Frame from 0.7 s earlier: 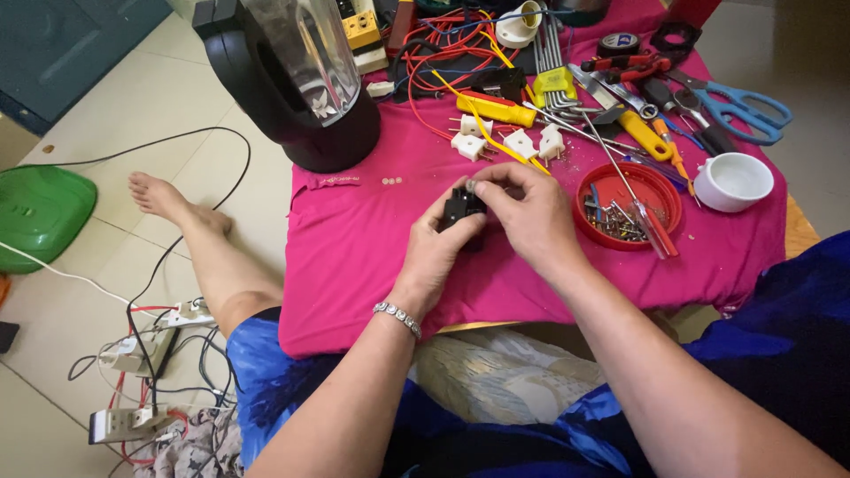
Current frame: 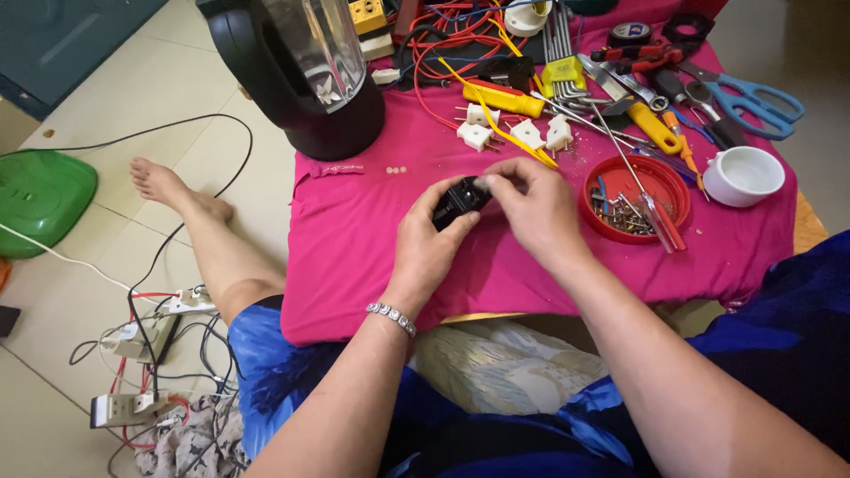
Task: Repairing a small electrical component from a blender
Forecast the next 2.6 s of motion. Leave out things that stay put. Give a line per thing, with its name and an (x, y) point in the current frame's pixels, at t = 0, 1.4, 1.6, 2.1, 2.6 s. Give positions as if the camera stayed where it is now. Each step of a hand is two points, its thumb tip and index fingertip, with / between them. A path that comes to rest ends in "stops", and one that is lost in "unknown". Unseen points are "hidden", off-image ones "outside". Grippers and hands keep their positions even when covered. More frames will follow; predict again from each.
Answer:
small gray metal piece: (481, 185) (493, 167) (469, 169) (469, 178) (470, 179)
left hand: (478, 223)/(461, 180) (426, 170)/(441, 176) (433, 173)/(462, 192) (436, 184)/(467, 204) (420, 174)/(446, 200)
right hand: (492, 185)/(486, 176) (497, 164)/(499, 159) (472, 175)/(474, 163) (475, 189)/(476, 178) (475, 187)/(476, 175)

